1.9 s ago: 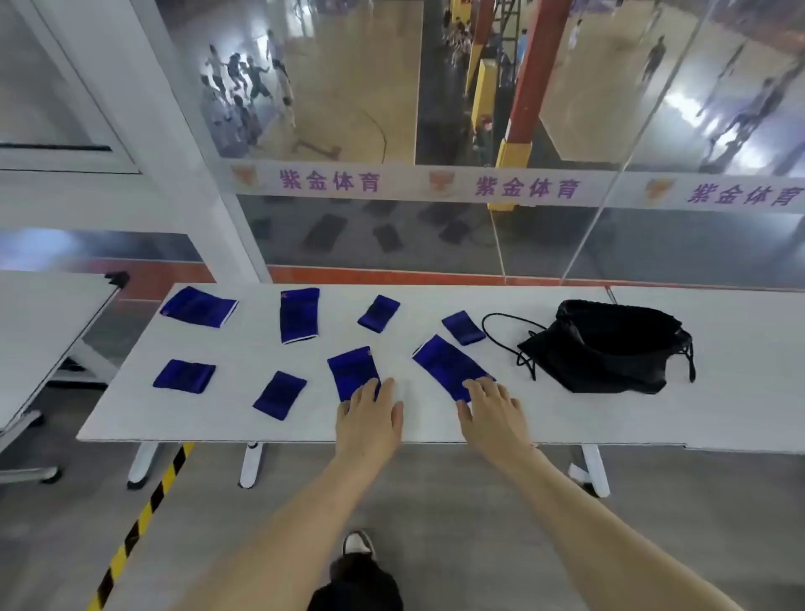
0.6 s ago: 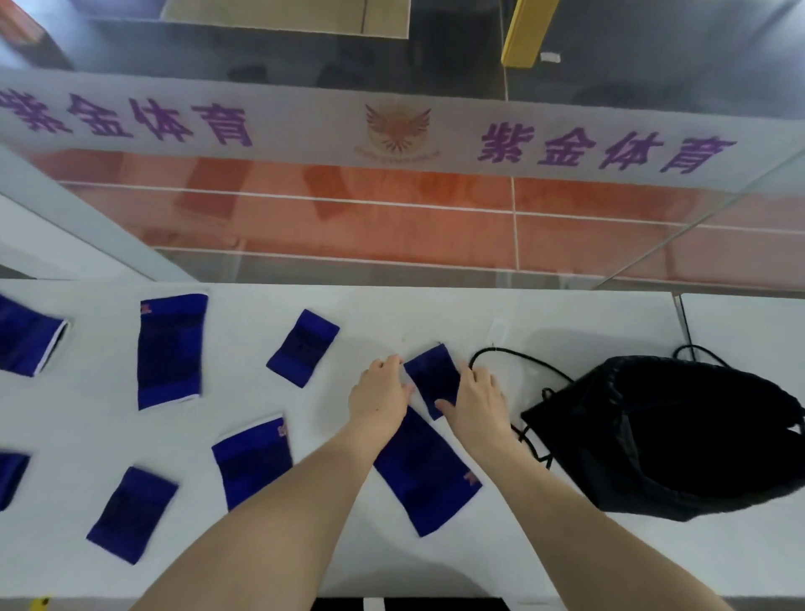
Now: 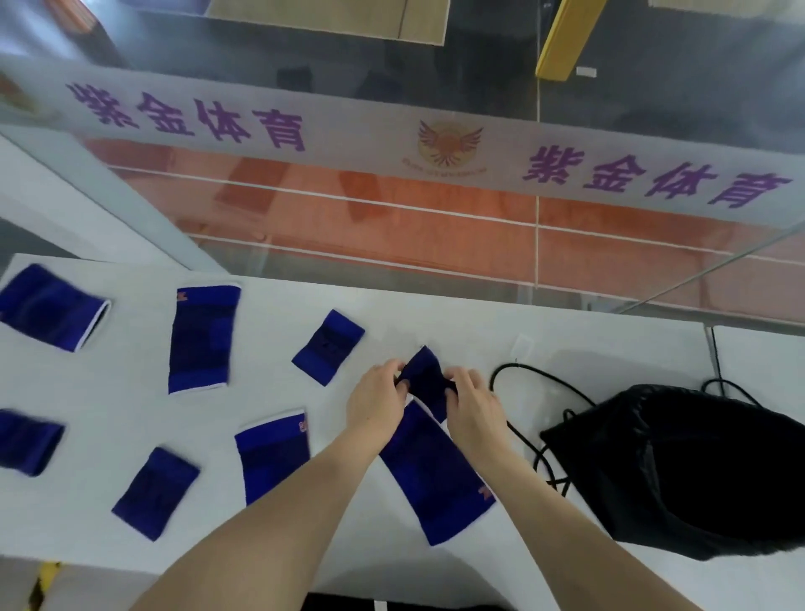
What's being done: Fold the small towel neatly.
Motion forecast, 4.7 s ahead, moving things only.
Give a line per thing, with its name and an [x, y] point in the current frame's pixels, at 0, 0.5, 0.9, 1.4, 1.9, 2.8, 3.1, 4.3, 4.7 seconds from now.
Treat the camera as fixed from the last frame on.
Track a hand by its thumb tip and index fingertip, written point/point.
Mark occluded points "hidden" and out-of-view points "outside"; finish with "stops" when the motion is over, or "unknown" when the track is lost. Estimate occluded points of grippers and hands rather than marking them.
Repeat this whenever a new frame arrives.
small blue towel: [426, 382] [331, 358] [324, 349] [333, 349] [345, 360] [356, 357] [361, 366] stops
small blue towel: [328, 346] [328, 346] [331, 349] [334, 352] [346, 362] [356, 357] [361, 366] stops
left hand: [406, 376]/[406, 364] [316, 377]/[312, 379] [313, 370]/[313, 375] [314, 364]/[302, 367] [327, 375]/[328, 372] [322, 388]/[337, 349] [327, 384]/[343, 345] [286, 437]/[282, 405] [156, 490]/[157, 465]
right hand: [452, 390]/[446, 377] [350, 336]/[347, 327] [338, 325]/[330, 322] [346, 336]/[353, 326] [353, 362]/[350, 345] [362, 405]/[361, 361] [361, 408]/[363, 360] [350, 424]/[339, 394] [230, 465]/[226, 443]

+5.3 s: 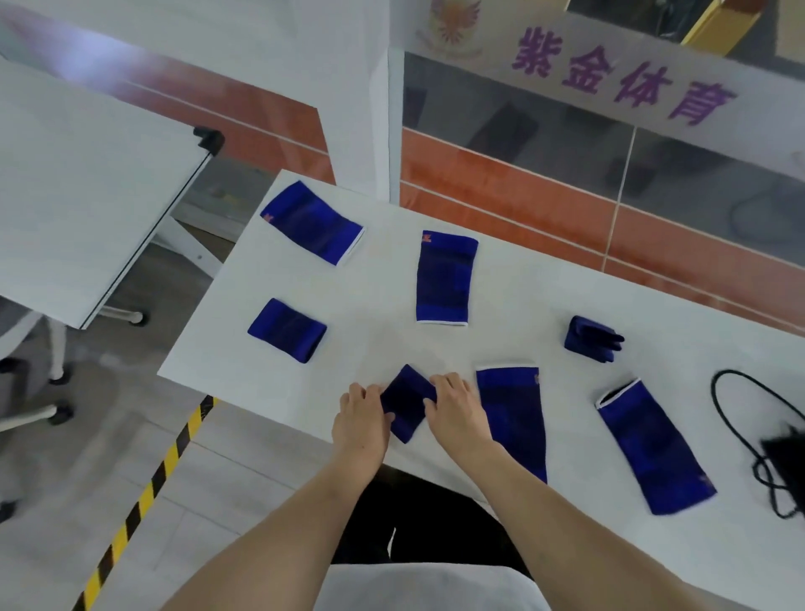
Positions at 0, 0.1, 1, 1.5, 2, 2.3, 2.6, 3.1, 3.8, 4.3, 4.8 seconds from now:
small blue towel: [407, 402] [407, 401] [300, 351] [290, 331] [290, 334] [288, 336] [295, 329] [303, 318] [320, 304] [333, 300] [422, 333]
small blue towel: [287, 330] [287, 330] [287, 330] [288, 333] [289, 336] [286, 338] [294, 331] [303, 318] [320, 304] [333, 300] [422, 333]
left hand: [391, 413]/[381, 392] [392, 411]/[381, 395] [276, 329]/[281, 316] [267, 311]/[274, 296] [271, 330]/[264, 311] [271, 332]/[271, 321] [280, 333]/[282, 320] [293, 323]/[305, 312] [306, 298]/[314, 288] [320, 288]/[328, 285] [405, 327]/[415, 325]
right hand: [429, 398]/[432, 380] [425, 398]/[429, 380] [318, 360]/[315, 356] [307, 333]/[310, 336] [308, 339]/[314, 337] [305, 340]/[312, 337] [305, 329]/[316, 321] [311, 333]/[304, 312] [326, 320]/[328, 299] [348, 308]/[367, 298] [439, 344]/[442, 340]

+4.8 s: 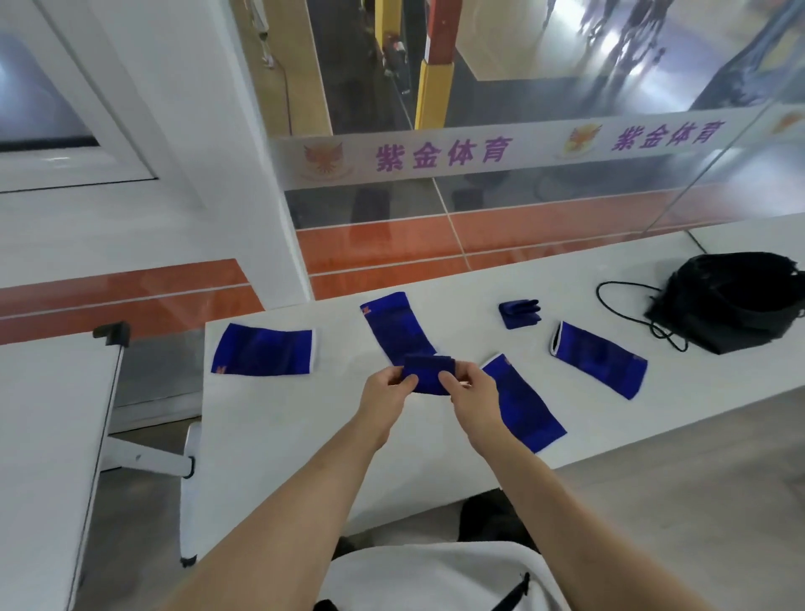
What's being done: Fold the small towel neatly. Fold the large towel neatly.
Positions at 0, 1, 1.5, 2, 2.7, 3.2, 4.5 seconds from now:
small blue towel: [428, 374] [567, 297] [547, 311] [552, 306] stops
small blue towel: [428, 374] [569, 295] [549, 310] stops
large blue towel with white trim: [600, 359] [600, 359] [600, 359] [600, 359] [598, 357] [604, 363] [518, 369]
left hand: [414, 378]/[419, 372] [553, 299]/[541, 288] [534, 333]/[527, 303] [539, 325]/[531, 298] [563, 344]/[554, 334] [572, 345]/[566, 337] [519, 420]/[521, 412]
right hand: [446, 374]/[445, 369] [585, 291]/[580, 290] [564, 300]/[562, 301] [571, 291]/[569, 295] [637, 343]/[628, 342] [641, 362]/[638, 360] [542, 331]/[535, 334]

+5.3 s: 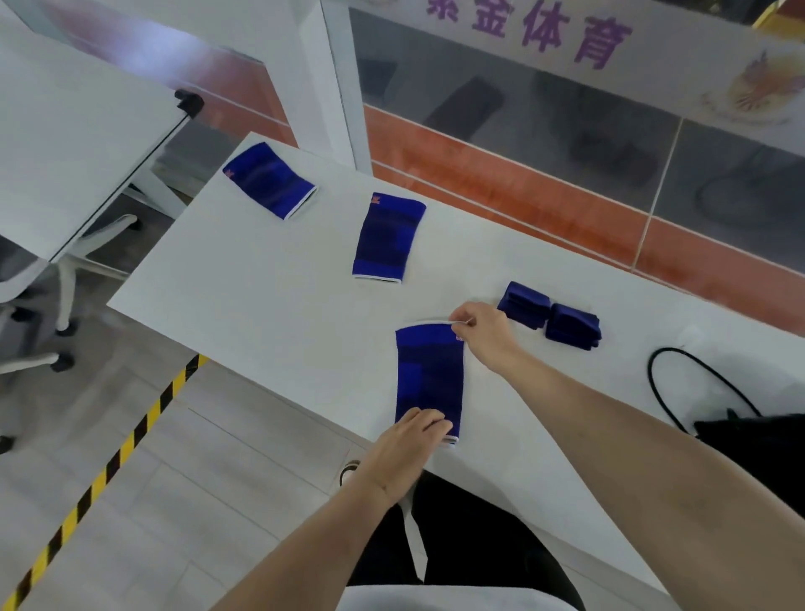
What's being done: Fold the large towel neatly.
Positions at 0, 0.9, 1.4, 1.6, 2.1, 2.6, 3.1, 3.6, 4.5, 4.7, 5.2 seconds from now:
large blue towel with white trim: [429, 377] [432, 377] [441, 379] [443, 384] [460, 309] [467, 363] [465, 368] [460, 371] [486, 365] stops
large blue towel with white trim: hidden hidden [440, 382] [443, 386] [460, 310] [467, 363] [465, 368] [460, 371] [486, 365] stops
left hand: [429, 441]/[452, 412] [431, 425]/[399, 382] [407, 350]/[410, 336] [419, 342]/[406, 335] [444, 302]/[432, 306] [450, 389]/[441, 383] [450, 381]/[440, 364] [440, 375]/[421, 355] [450, 373]/[481, 341] [457, 370]/[473, 344] [383, 301]/[381, 284]
right hand: [457, 326]/[451, 324] [463, 328]/[470, 319] [465, 339]/[471, 332] [469, 335]/[477, 328] [502, 297]/[496, 289] [496, 382]/[495, 377] [492, 357]/[493, 362] [485, 355]/[496, 355] [496, 386]/[502, 355] [500, 375]/[497, 360] [440, 302]/[438, 292]

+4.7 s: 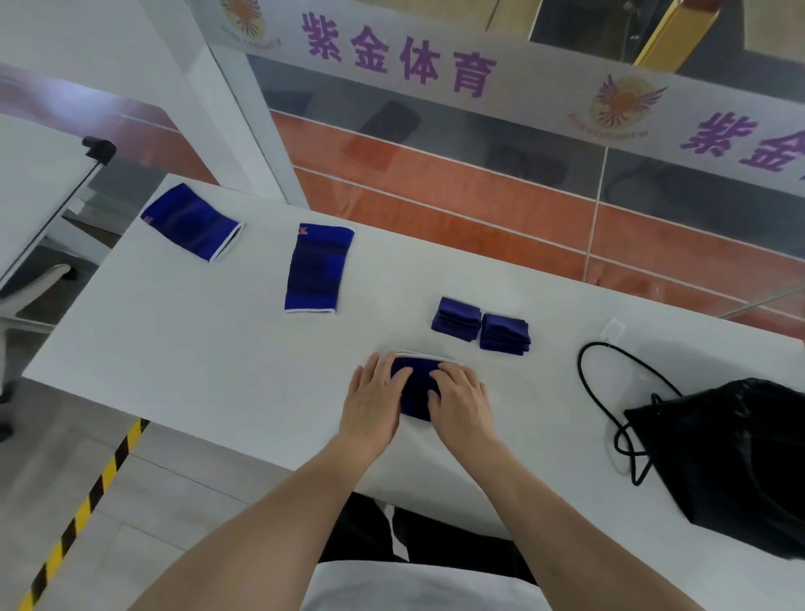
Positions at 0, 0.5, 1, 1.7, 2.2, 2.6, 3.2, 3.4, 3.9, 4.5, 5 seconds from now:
large blue towel with white trim: [318, 268] [318, 268] [315, 259] [315, 290] [316, 312] [313, 309] [279, 282] [258, 275] [254, 286] [258, 287] [261, 294]
large blue towel with white trim: [191, 222] [191, 222] [191, 222] [230, 254] [239, 275] [225, 268] [225, 268] [225, 268] hidden hidden [247, 287]
left hand: [394, 395]/[407, 367] [312, 337]/[310, 319] [232, 282]/[237, 270] [208, 318]/[229, 296] [239, 327]/[250, 320] [279, 335]/[274, 323] [231, 307]/[237, 284] [208, 303]/[217, 279] [200, 312]/[217, 297] [221, 261]/[224, 256] [244, 253]/[248, 256]
right hand: [436, 393]/[433, 378] [369, 330]/[367, 320] [292, 284]/[296, 272] [287, 314]/[293, 306] [323, 309]/[342, 300] [328, 314]/[326, 307] [291, 287]/[310, 252] [273, 278]/[291, 241] [277, 289]/[297, 262] [282, 277]/[296, 271] [285, 257]/[294, 257]

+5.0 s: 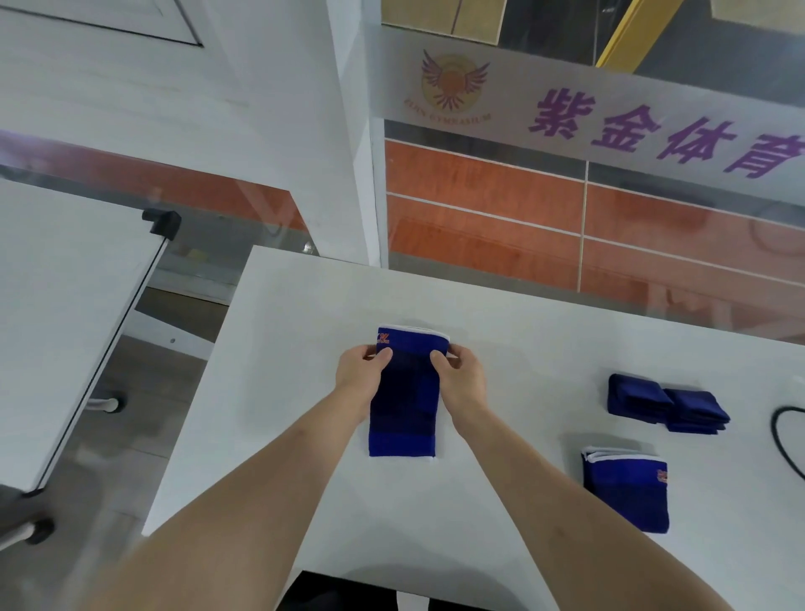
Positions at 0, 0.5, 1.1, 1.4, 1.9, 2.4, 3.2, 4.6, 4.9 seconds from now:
large blue towel with white trim: [406, 392] [453, 320] [448, 409] [444, 398] [439, 400] [446, 396] [445, 395] [561, 480] [581, 493]
large blue towel with white trim: [406, 394] [453, 321] [449, 410] [444, 399] [439, 400] [447, 396] [445, 395] [561, 480] [581, 493]
left hand: [387, 349]/[388, 349] [419, 323]/[424, 318] [418, 430]/[421, 422] [411, 394]/[416, 391] [401, 390]/[398, 371] [421, 403]/[431, 379] [421, 408]/[430, 372] [540, 504]/[545, 463] [572, 505]/[565, 480]
right hand: [439, 350]/[442, 346] [489, 324]/[481, 320] [484, 420]/[479, 418] [474, 391]/[476, 391] [466, 383]/[473, 385] [474, 382]/[480, 389] [456, 412]/[465, 385] [604, 516]/[608, 478] [632, 521]/[629, 493]

